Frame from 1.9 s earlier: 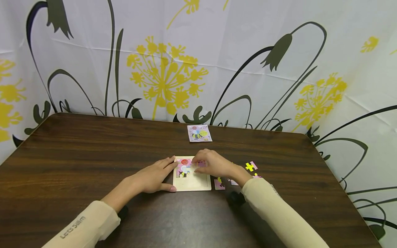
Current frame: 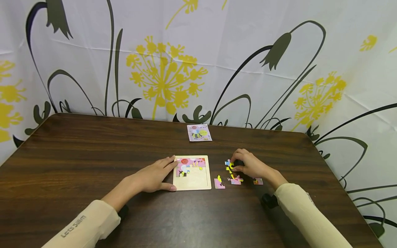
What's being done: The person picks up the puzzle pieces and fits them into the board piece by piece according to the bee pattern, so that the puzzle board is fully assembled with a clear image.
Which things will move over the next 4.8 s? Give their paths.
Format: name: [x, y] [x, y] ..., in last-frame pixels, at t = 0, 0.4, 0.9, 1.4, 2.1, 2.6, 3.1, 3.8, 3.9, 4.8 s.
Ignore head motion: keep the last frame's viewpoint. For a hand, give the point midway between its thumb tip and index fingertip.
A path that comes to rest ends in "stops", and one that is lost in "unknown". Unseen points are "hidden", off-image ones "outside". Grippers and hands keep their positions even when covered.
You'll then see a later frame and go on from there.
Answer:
blue, yellow and black puzzle piece: [230, 165] [230, 166] [230, 164] [230, 164] [222, 160] [208, 162] [195, 168] [192, 171] stops
right hand: [223, 166] [223, 166] [224, 165] [224, 164] [216, 160] [202, 162] [191, 167] [187, 170] stops

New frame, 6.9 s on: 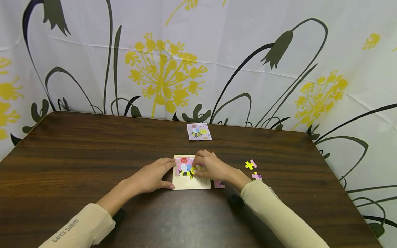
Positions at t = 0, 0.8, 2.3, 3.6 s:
right hand: [186, 171] [184, 172] [240, 159] [245, 164]

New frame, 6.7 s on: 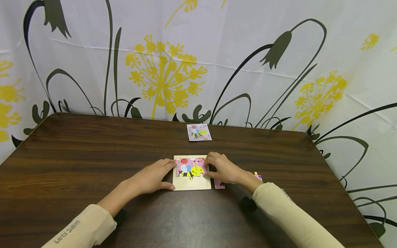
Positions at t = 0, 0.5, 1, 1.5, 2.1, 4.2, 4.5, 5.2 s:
right hand: [197, 172] [195, 171] [193, 172] [193, 172] [195, 171] [213, 183] [213, 183] [214, 179]

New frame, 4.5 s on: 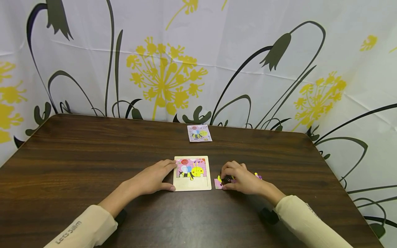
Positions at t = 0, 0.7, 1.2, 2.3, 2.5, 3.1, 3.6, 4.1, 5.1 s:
pink corner puzzle piece with yellow bee tail: [220, 183] [219, 179] [210, 177] [182, 180] stops
right hand: [214, 184] [214, 179] [205, 177] [178, 181] [177, 181] [176, 181] [175, 181] [176, 181] [207, 170]

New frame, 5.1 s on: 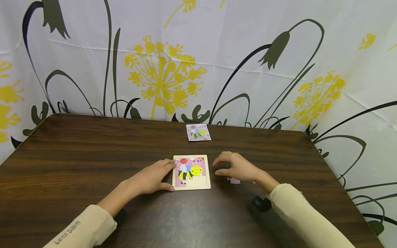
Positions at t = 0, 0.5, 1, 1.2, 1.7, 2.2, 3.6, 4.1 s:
pink edge puzzle piece with narrow yellow tab: [234, 180] [234, 180] [235, 179] [235, 179] [235, 180] [234, 180] [197, 180] [191, 181]
right hand: [206, 169] [225, 175] [227, 179] [227, 179] [228, 179] [227, 178] [192, 178] [186, 180]

